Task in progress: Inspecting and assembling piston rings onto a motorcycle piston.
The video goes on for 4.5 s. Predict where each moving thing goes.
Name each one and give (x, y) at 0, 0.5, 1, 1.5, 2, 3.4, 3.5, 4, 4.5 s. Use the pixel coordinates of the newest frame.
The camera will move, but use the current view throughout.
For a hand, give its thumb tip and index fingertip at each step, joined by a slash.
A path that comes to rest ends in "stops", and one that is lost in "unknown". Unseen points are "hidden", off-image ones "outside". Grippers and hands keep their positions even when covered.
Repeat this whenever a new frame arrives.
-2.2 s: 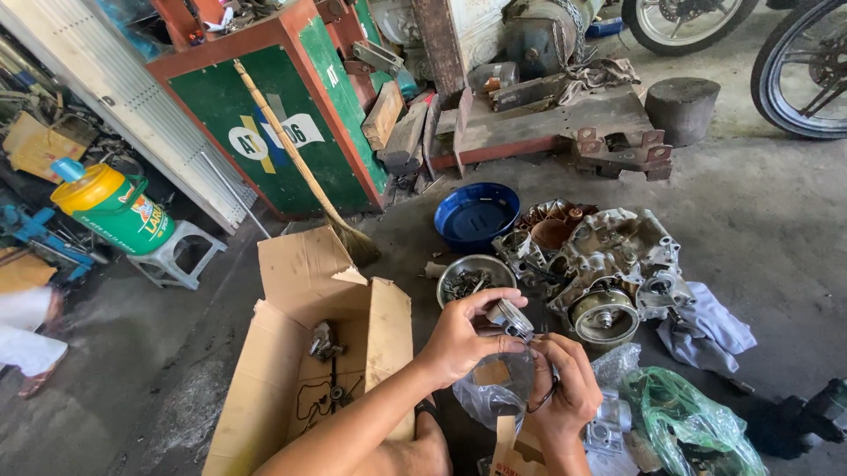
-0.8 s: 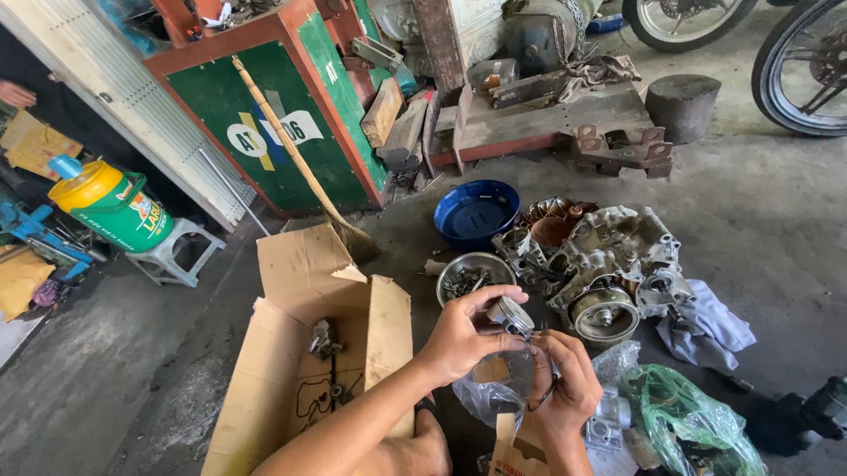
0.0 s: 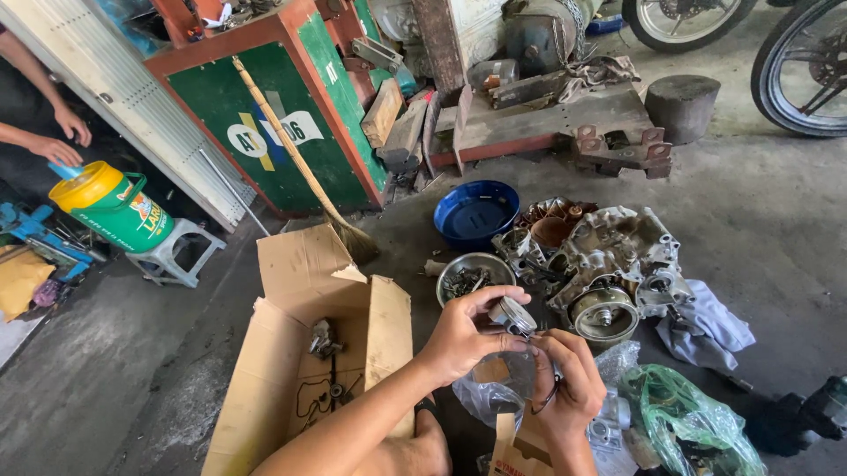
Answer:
dark piston ring: (547, 394) (550, 395) (552, 399) (553, 400) (554, 401) (560, 405) stops
left hand: (522, 351)/(524, 299) (525, 357)/(528, 302) (529, 360)/(528, 303) (529, 362)/(528, 305) (530, 362)/(529, 304) (536, 366)/(533, 304) stops
right hand: (535, 348)/(537, 342) (539, 350)/(538, 345) (542, 352)/(543, 348) (544, 354)/(545, 350) (542, 352)/(545, 349) (548, 355)/(548, 353) stops

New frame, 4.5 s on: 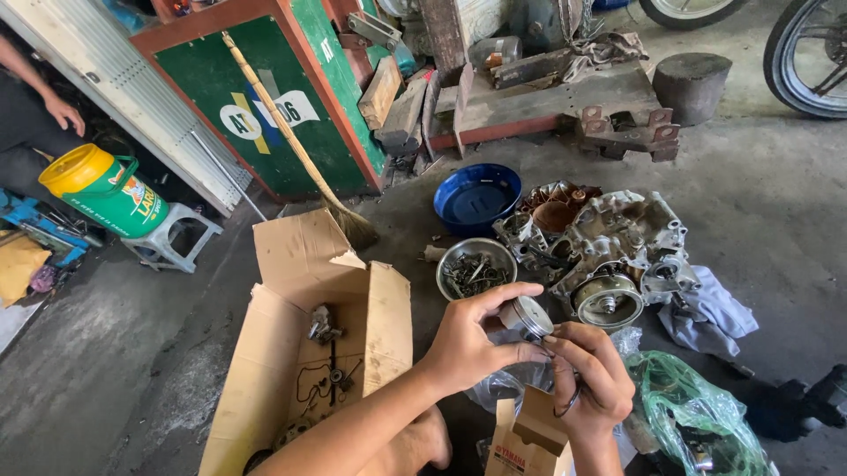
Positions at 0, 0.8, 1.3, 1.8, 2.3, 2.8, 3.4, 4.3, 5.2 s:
silver motorcycle piston: (525, 317) (537, 317) (540, 321) (536, 321) (553, 335) (549, 335) (550, 328) (532, 359) (527, 367)
dark piston ring: (568, 398) (571, 396) (572, 393) (562, 404) (578, 400) (572, 398) (568, 395) (592, 402) (586, 403)
left hand: (542, 361)/(540, 292) (528, 329)/(543, 288) (523, 320)/(544, 290) (541, 352)/(542, 286) (542, 359)/(553, 312) (530, 348)/(533, 326) (530, 345)/(530, 330) (512, 369)/(542, 341) (516, 381)/(531, 351)
right hand: (552, 351)/(551, 345) (553, 346)/(563, 342) (557, 345)/(567, 341) (555, 350)/(552, 318) (562, 353)/(546, 311) (561, 355)/(538, 315) (545, 348)/(557, 308) (544, 359)/(530, 337) (543, 356)/(523, 345)

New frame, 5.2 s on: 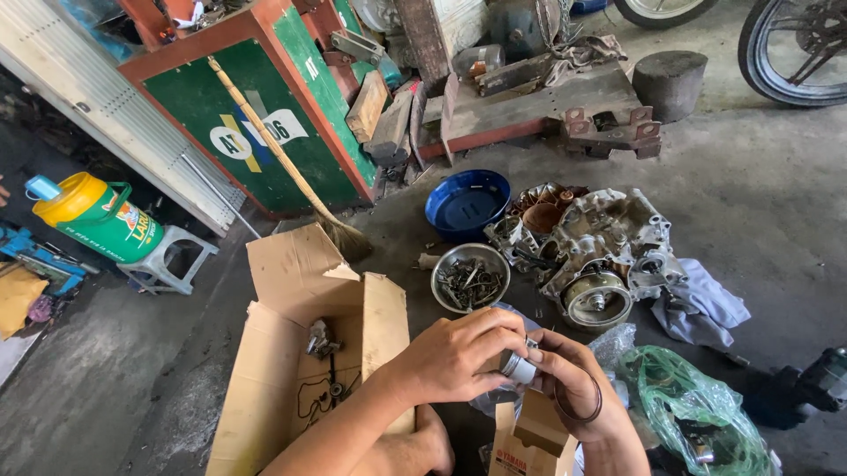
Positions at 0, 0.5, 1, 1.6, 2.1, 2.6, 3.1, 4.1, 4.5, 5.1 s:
silver motorcycle piston: (519, 365) (520, 366) (518, 356) (507, 334) (470, 320) (505, 358) (478, 336) (478, 343) (480, 340) (500, 322)
dark piston ring: (580, 398) (583, 396) (583, 398) (565, 391) (549, 376) hidden hidden (588, 357) (586, 366) (561, 388)
thin steel piston ring: hidden hidden hidden hidden (542, 318) (541, 318) (521, 336) (531, 325) (535, 325) (532, 333)
left hand: (508, 379)/(520, 349) (512, 381)/(525, 346) (513, 374)/(525, 331) (511, 361)/(525, 306) (481, 298)/(490, 306) (531, 383)/(531, 374) (513, 344)/(509, 342) (507, 327)/(507, 324) (506, 317)/(509, 320) (502, 344)/(499, 277)
right hand: (535, 353)/(515, 344) (538, 350)/(520, 347) (538, 355)/(519, 340) (531, 338)/(506, 325) (544, 321)/(531, 327) (545, 324)/(540, 329) (531, 333)/(526, 325) (564, 333)/(561, 327) (557, 323)/(552, 325) (546, 336)/(551, 331)

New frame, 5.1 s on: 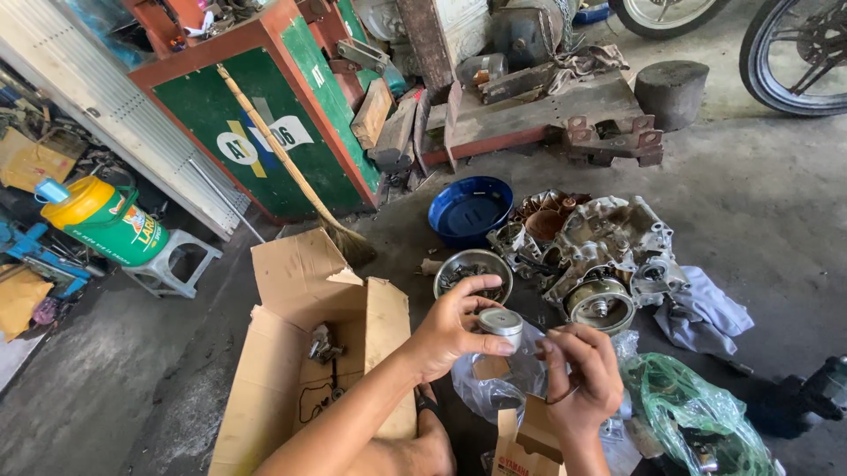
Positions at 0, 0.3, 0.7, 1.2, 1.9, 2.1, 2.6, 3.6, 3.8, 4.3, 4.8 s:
silver motorcycle piston: (500, 328) (504, 315) (507, 311) (510, 314) (512, 316) (513, 317) (517, 320) (520, 326) (525, 327) stops
left hand: (503, 350)/(500, 283) (499, 341)/(498, 280) (503, 338)/(497, 274) (505, 342)/(497, 274) (504, 344)/(500, 276) (507, 341)/(513, 292) (515, 339)/(517, 297) (527, 347)/(524, 293) (529, 352)/(530, 299) (523, 347)/(517, 314) (521, 347)/(523, 330)
right hand: (546, 342)/(551, 337) (537, 349)/(542, 342) (539, 351)/(546, 347) (535, 351)/(543, 346) (535, 352)/(540, 345) (536, 350)/(539, 344) (537, 349)/(545, 343) (527, 351)/(518, 314) (538, 346)/(521, 311) (541, 341)/(529, 314) (534, 347)/(528, 312)

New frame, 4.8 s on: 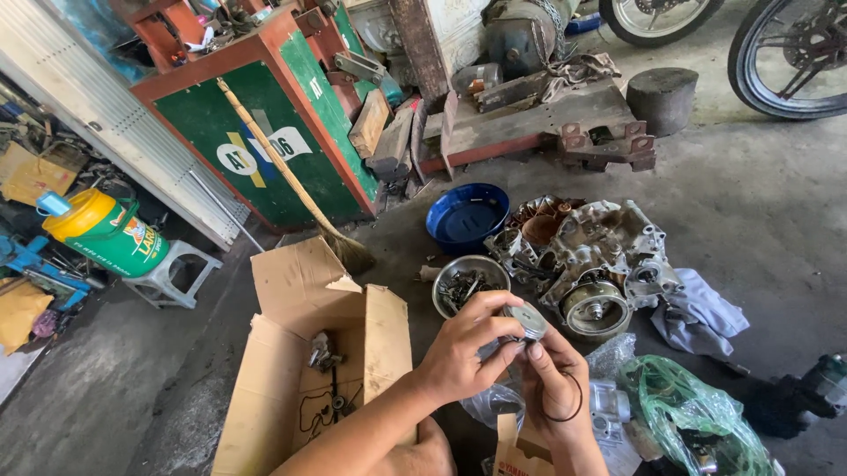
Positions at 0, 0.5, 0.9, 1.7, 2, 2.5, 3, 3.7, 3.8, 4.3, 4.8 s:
silver motorcycle piston: (523, 324) (525, 323) (514, 323) (498, 350) (479, 342) (479, 346) (485, 345) (489, 353) (489, 352) (493, 354) (486, 347)
dark piston ring: (561, 397) (552, 399) (533, 398) (545, 357) (528, 334) (529, 336) (526, 335) (523, 337) (524, 337) (525, 339) (533, 333)
left hand: (518, 348)/(519, 330) (524, 352)/(507, 288) (525, 355)/(520, 291) (526, 368)/(516, 361) (508, 333)/(503, 332) (506, 332)/(506, 333) (503, 320)/(506, 330) (508, 326)/(509, 340) (508, 323)/(510, 337) (513, 331)/(510, 343) (502, 321)/(501, 327)
right hand: (531, 349)/(525, 315) (523, 350)/(537, 313) (508, 352)/(540, 316) (531, 339)/(535, 332) (540, 336)/(532, 333) (545, 336)/(535, 327) (543, 334)/(531, 324) (540, 333)/(531, 332) (540, 333)/(530, 331) (536, 334)/(532, 334) (551, 330)/(546, 333)

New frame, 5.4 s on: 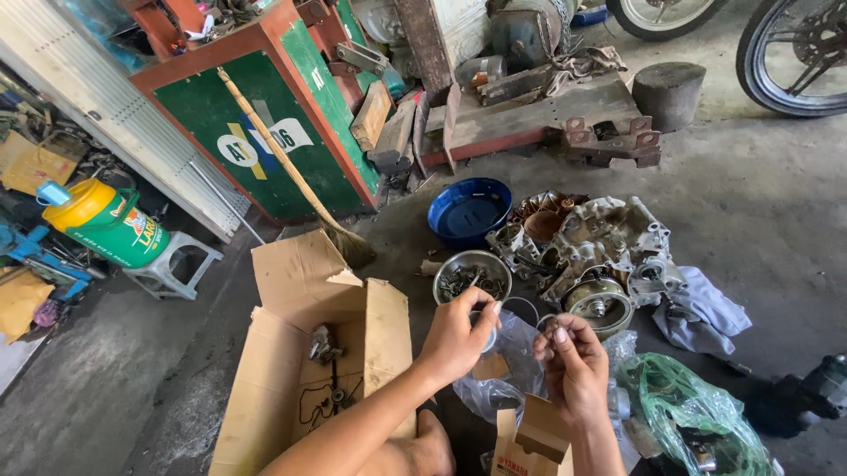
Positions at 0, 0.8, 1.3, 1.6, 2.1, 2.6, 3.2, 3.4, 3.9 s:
silver motorcycle piston: (484, 337) (496, 340) (530, 323) (556, 303) (565, 296) (556, 306) (578, 332) (560, 320) (486, 286)
thin silver piston ring: (519, 316) (532, 332) (589, 308) (599, 304) hidden hidden hidden hidden hidden
left hand: (497, 309)/(495, 318) (513, 310)/(514, 326) (545, 294)/(561, 305) (551, 309)/(579, 284) (583, 275)/(591, 283) (584, 280)/(585, 291) (614, 313)/(617, 318) (598, 299)/(598, 304) (504, 265)/(513, 274)
right hand: (559, 333)/(558, 320) (554, 341)/(550, 329) (621, 322)/(618, 318) (629, 312)/(624, 308) (821, 188)/(808, 186) (715, 282)/(713, 277) (663, 310)/(659, 306) (705, 373)/(709, 368) (689, 444)/(690, 444)

